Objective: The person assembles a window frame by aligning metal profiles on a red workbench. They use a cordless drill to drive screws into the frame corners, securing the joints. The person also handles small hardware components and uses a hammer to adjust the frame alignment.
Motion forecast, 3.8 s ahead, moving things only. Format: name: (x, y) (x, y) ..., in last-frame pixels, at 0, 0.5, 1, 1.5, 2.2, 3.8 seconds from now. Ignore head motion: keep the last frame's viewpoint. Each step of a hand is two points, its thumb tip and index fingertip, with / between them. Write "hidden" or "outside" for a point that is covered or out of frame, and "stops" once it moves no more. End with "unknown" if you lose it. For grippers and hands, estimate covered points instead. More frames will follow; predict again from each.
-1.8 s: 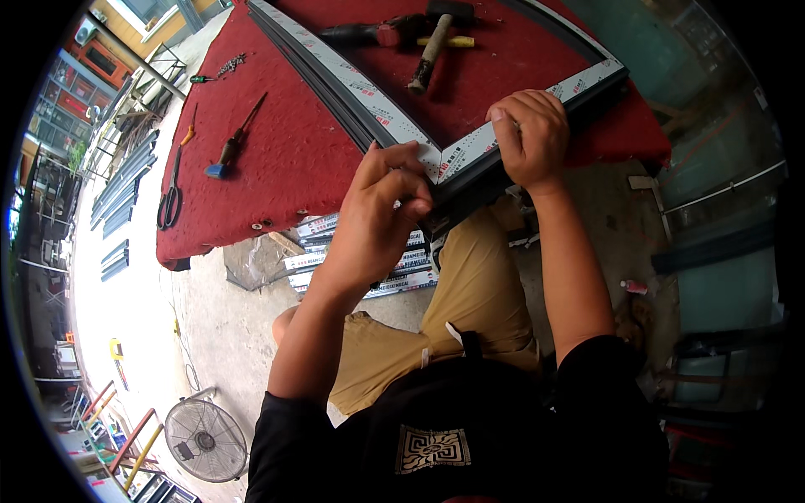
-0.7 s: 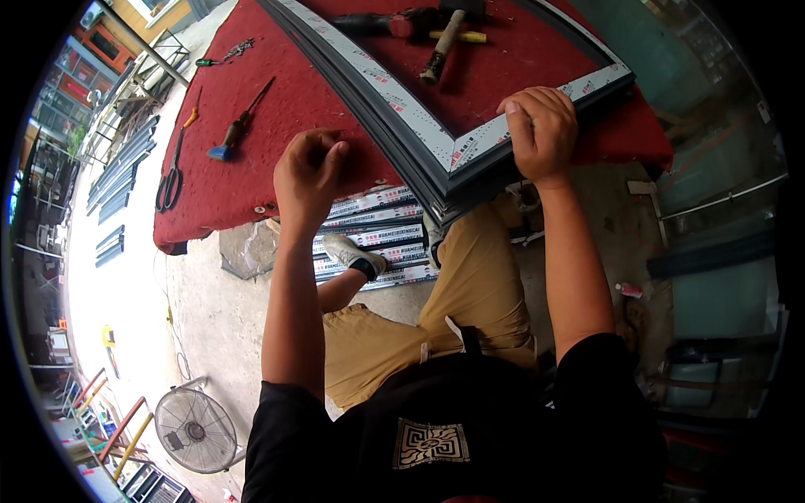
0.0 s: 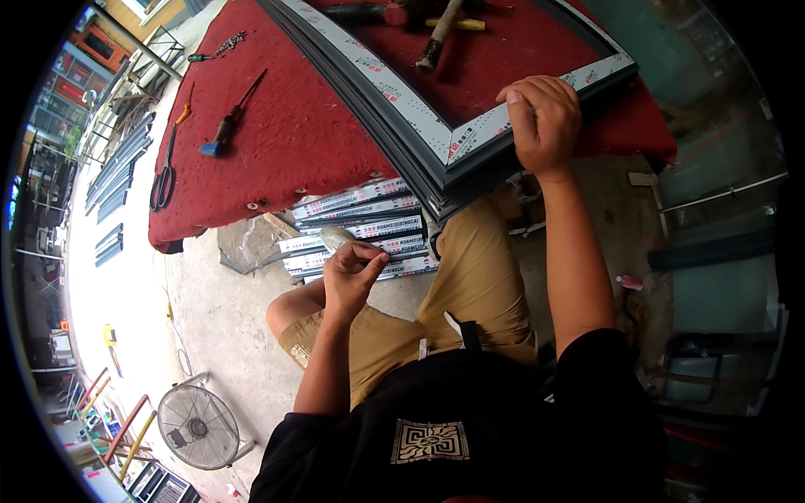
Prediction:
dark metal window frame with white film: (443, 138) (443, 140) (439, 141) (437, 139) (433, 135) (411, 112)
left hand: (384, 255)/(378, 258) (397, 204)/(418, 201) (411, 185)/(421, 190) (428, 155)/(444, 170) (431, 155)/(448, 173) (420, 177)/(417, 189)

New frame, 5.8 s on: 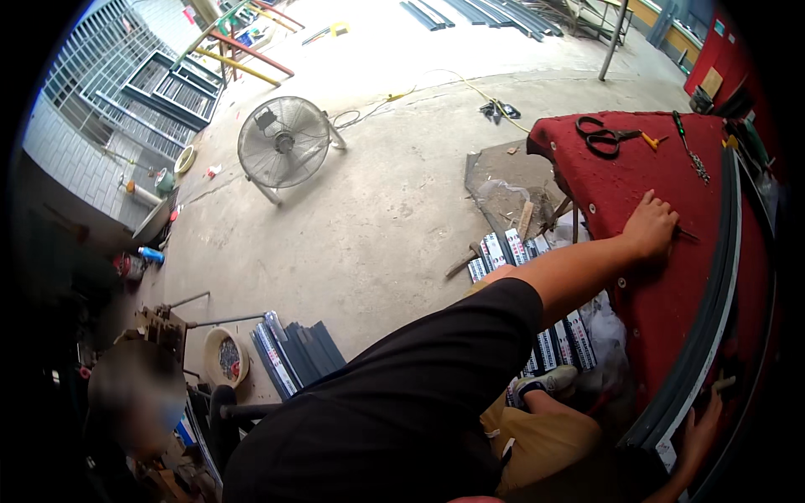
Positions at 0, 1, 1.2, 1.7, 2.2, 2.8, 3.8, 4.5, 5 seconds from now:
wooden-handled mallet: (722, 387) (724, 434) (704, 446) (698, 453) stops
small bunch of screws: hidden hidden hidden hidden hidden (732, 400) (747, 408) (634, 470) (507, 409)
left hand: (673, 248)/(676, 230) (675, 238)/(677, 229) (670, 231)/(672, 216) (666, 233)/(674, 213) (663, 230)/(670, 211) (660, 227)/(667, 210) (670, 237)/(674, 219) (651, 275)/(663, 262) (520, 388)/(521, 407)
right hand: (696, 422)/(716, 394) (722, 429)/(728, 422) (698, 442)/(703, 430) (704, 443)/(711, 438) (724, 426)/(725, 422) (730, 404)/(729, 406) unknown

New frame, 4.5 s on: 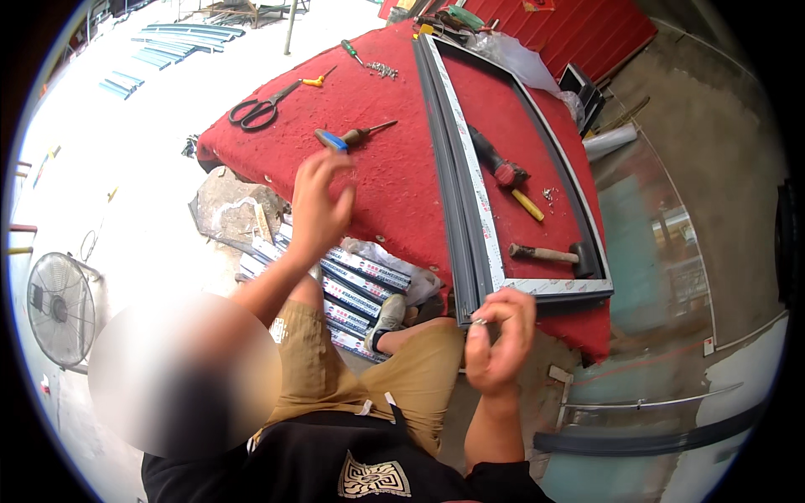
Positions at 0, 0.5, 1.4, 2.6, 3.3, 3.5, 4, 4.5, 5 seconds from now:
black and red cordless drill: (501, 167) (501, 167) (501, 167) (492, 159) (510, 153) (508, 161) (526, 149) (634, 201) (420, 344)
small bunch of screws: (482, 323) (355, 373) (365, 375) hidden hidden hidden hidden (359, 330) (388, 289)
left hand: (344, 187)/(346, 169) (339, 355)/(360, 365) (368, 362)/(375, 369) (365, 360)/(372, 362) (362, 359)/(369, 361) (367, 356)/(372, 359) (359, 358)/(368, 350) (356, 317)/(368, 313) (365, 266)/(390, 278)
right hand: (474, 324)/(483, 317) (353, 383)/(356, 374) (527, 167)/(549, 168) (504, 163)/(499, 170) (501, 168)/(506, 160) (494, 176)/(502, 166) (517, 158)/(535, 144) (619, 219)/(638, 189) (389, 372)/(443, 324)

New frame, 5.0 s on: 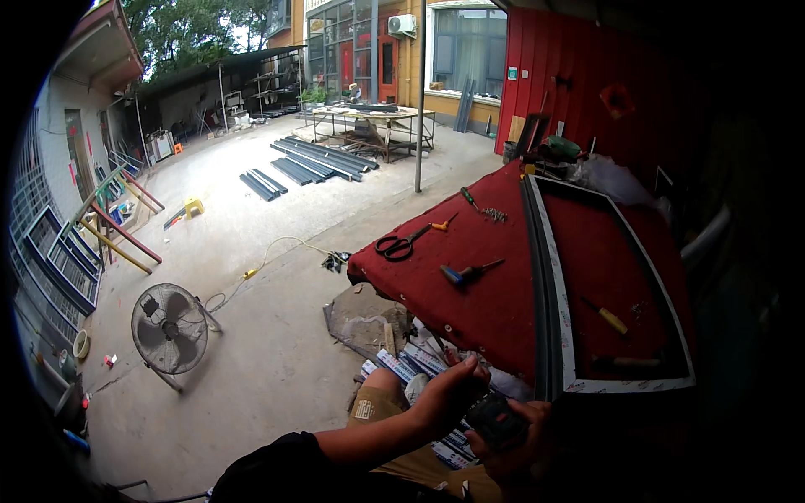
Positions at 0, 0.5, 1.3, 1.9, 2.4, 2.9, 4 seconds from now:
black and red cordless drill: (494, 420) (477, 441) (511, 459) (497, 446) (481, 450) (464, 474) (485, 471)
small bunch of screws: (473, 365) (487, 329) (499, 294) stops
left hand: (465, 359)/(483, 372) (490, 391)/(487, 399) (512, 309)/(511, 298) (492, 402)/(513, 392) (496, 411)/(492, 410) (494, 421)/(485, 423) (499, 433)/(495, 438)
right hand: (466, 440)/(515, 406) (447, 440)/(472, 414) (478, 459)/(491, 454) (485, 439)/(489, 437) (482, 442)/(471, 435) (452, 465)/(471, 452) (491, 460)/(496, 452)

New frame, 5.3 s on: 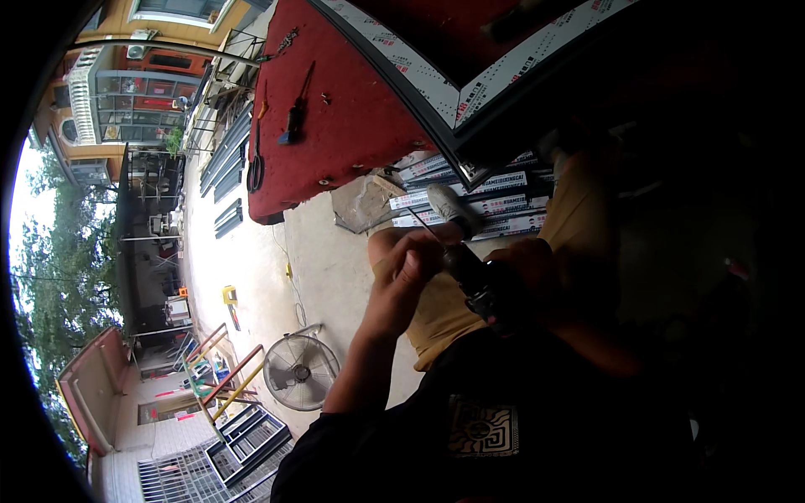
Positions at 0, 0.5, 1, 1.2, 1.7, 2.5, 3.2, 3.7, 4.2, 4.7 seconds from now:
black and red cordless drill: (488, 289) (501, 274) (513, 277) (502, 271) (508, 288) (532, 317) (559, 312) (569, 311) stops
small bunch of screws: (326, 98) (326, 98) (327, 98) (317, 99) (309, 114) (413, 236) (421, 244) (440, 236) (463, 221) (513, 216)
left hand: (399, 236)/(427, 227) (331, 98)/(314, 92) (322, 111)/(321, 109) (324, 111)/(323, 108) (310, 114)/(311, 107) (402, 223)/(412, 213) (424, 226)/(445, 223) (438, 222)/(458, 219) (456, 215)/(476, 212) (467, 203)/(492, 195)
right hand: (495, 291)/(497, 261) (509, 300)/(510, 256) (509, 288)/(509, 252) (512, 279)/(509, 249) (516, 294)/(510, 263) (521, 339)/(530, 295) (532, 325)/(541, 294) (544, 314)/(548, 292) (539, 319)/(548, 297) (546, 333)/(557, 284)

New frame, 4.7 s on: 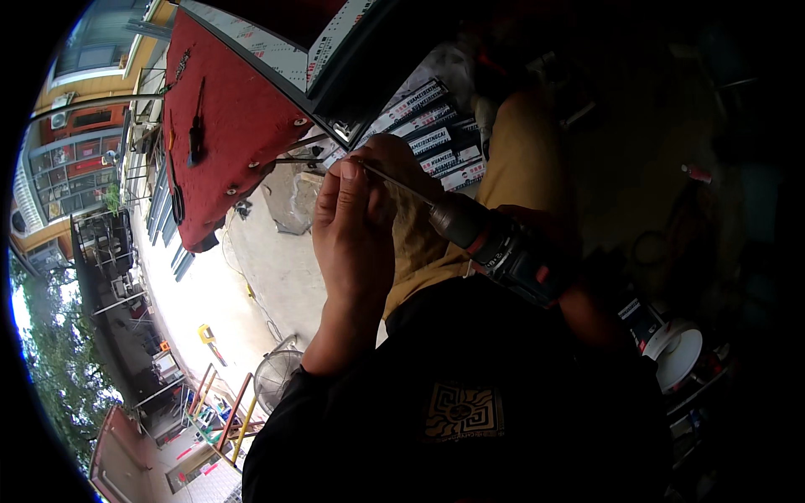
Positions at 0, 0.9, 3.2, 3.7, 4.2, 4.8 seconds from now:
black and red cordless drill: (501, 249) (505, 236) (482, 204) (478, 203) (474, 199) (489, 187)
small bunch of screws: (355, 162) (376, 125) hidden hidden hidden hidden
left hand: (342, 170)/(367, 153) (380, 163)/(371, 128) (391, 171)/(376, 139) (375, 179)/(368, 152) (341, 174)/(329, 146) (340, 148)/(300, 123)
right hand: (487, 281)/(483, 227) (495, 266)/(489, 229) (471, 239)/(471, 206) (465, 238)/(465, 205) (463, 235)/(465, 204) (476, 223)/(478, 185)

